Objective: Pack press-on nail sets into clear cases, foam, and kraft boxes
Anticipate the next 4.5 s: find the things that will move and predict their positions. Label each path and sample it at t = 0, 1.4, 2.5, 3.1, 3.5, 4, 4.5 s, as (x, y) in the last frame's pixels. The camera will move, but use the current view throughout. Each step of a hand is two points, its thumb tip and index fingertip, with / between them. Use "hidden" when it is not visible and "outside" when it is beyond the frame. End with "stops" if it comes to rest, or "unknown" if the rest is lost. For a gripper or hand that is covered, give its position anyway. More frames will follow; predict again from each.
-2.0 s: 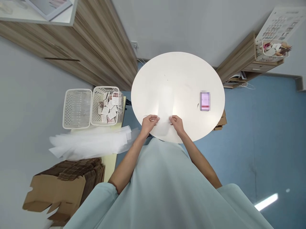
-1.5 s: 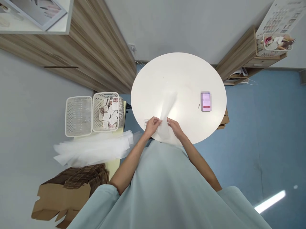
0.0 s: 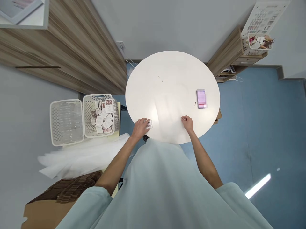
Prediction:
clear case of press-on nails: (149, 124) (168, 125) (166, 125) hidden hidden hidden hidden
left hand: (148, 129)/(151, 121) (166, 130)/(168, 120) (161, 126)/(161, 128) (164, 127)/(167, 121) (170, 137)/(170, 126) (165, 134)/(169, 126) (167, 127)/(164, 121)
right hand: (182, 119)/(181, 119) (179, 126)/(179, 128) (170, 126)/(172, 124) (170, 125)/(171, 126) (170, 125)/(173, 126) (174, 125)/(173, 125) (172, 126)/(169, 122)

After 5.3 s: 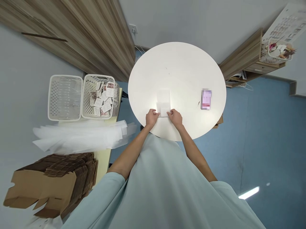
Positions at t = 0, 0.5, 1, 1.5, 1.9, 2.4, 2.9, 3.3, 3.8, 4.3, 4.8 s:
white foam wrap sheet: (164, 105) (164, 104) (164, 111) (163, 110) (162, 108) (163, 109) (162, 119) (162, 114) (162, 110) (154, 116) (147, 117)
left hand: (159, 113)/(156, 111) (163, 114)/(165, 107) (162, 124)/(164, 114) (160, 115)/(160, 117) (159, 112)/(156, 110) (159, 113)/(161, 106) (161, 128)/(161, 117) (162, 115)/(158, 118) (158, 114)/(156, 113) (150, 119)/(149, 115) (140, 127)/(138, 122)
right hand: (168, 112)/(169, 113) (170, 112)/(165, 109) (167, 123)/(166, 115) (169, 115)/(168, 114) (169, 111)/(169, 111) (166, 117)/(163, 110) (164, 127)/(163, 121) (166, 117)/(165, 115) (168, 109)/(165, 105) (157, 121)/(157, 117) (150, 126)/(151, 120)

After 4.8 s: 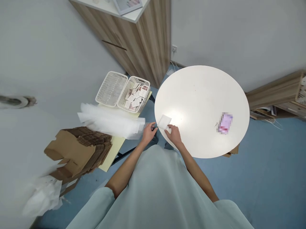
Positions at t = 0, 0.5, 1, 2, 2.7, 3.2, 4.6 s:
kraft cardboard mailer box: (71, 151) (71, 151) (71, 151) (65, 155) (64, 156) (3, 172) (192, 125)
left hand: (157, 128)/(156, 123) (123, 145)/(123, 141) (86, 163)/(86, 159) (83, 162)/(90, 157) (80, 164)/(89, 159) (8, 196)/(14, 181) (178, 134)/(182, 130)
right hand: (166, 130)/(167, 126) (155, 140)/(157, 135) (117, 161)/(120, 153) (101, 166)/(102, 162) (96, 164)/(97, 163) (49, 175)/(57, 162) (208, 132)/(210, 128)

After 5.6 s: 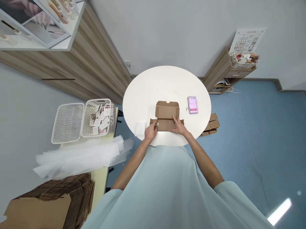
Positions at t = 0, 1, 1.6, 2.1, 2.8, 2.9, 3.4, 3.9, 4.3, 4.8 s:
white foam wrap sheet: (141, 129) (141, 129) (141, 129) (141, 129) (141, 129) (141, 129) (141, 129) (142, 128) (151, 132) (166, 127)
left hand: (156, 129)/(157, 121) (160, 126)/(158, 124) (158, 127)/(158, 127) (158, 127)/(159, 127) (158, 128)/(159, 128) (158, 128)/(159, 128) (150, 127)/(147, 125) (144, 132)/(137, 129) (148, 133)/(146, 129) (162, 126)/(155, 117)
right hand: (170, 130)/(173, 115) (168, 132)/(172, 116) (181, 123)/(185, 116) (177, 128)/(178, 125) (178, 125)/(178, 126) (179, 125)/(178, 126) (178, 125)/(181, 128) (180, 127)/(180, 129) (173, 126)/(172, 123) (173, 126)/(173, 121)

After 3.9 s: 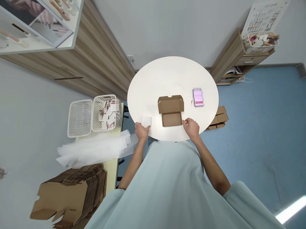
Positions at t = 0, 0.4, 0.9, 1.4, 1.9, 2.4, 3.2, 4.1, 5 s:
white foam wrap sheet: (146, 122) (155, 126) (170, 121) (173, 119) (173, 119) (173, 118) (173, 118) hidden hidden
kraft cardboard mailer box: (171, 113) (171, 113) (171, 111) (171, 111) (171, 111) (173, 112) (174, 115) (174, 120) (173, 118)
left hand: (149, 126)/(142, 123) (151, 127)/(150, 123) (166, 119)/(159, 111) (169, 121)/(169, 117) (170, 123)/(171, 116) (161, 110)/(158, 103) (166, 117)/(163, 108) (165, 128)/(168, 124) (163, 126)/(164, 122)
right hand: (184, 121)/(185, 122) (176, 120)/(176, 116) (176, 119)/(177, 115) (177, 119)/(176, 118) (177, 120)/(178, 121) (183, 107)/(188, 103) (183, 115)/(185, 106) (184, 129)/(182, 124) (183, 126)/(181, 123)

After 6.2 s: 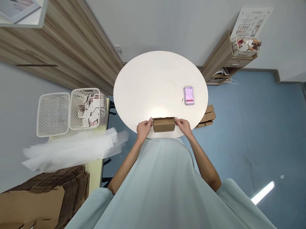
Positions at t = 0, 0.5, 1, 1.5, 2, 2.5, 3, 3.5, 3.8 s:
kraft cardboard mailer box: (164, 125) (164, 128) (166, 133) (169, 125) (170, 127) (193, 147) (225, 125) (227, 110) (217, 106)
left hand: (152, 119)/(153, 125) (154, 121)/(153, 128) (158, 130)/(155, 129) (159, 126)/(158, 126) (159, 129)/(159, 125) (185, 150)/(182, 147) (219, 128)/(214, 126) (221, 115)/(219, 112) (212, 110)/(211, 108)
right hand: (175, 117)/(176, 125) (176, 119)/(176, 128) (175, 127)/(176, 128) (181, 124)/(180, 127) (180, 125)/(178, 121) (206, 147)/(201, 143) (238, 128)/(232, 128) (237, 110)/(233, 111) (224, 107)/(222, 107)

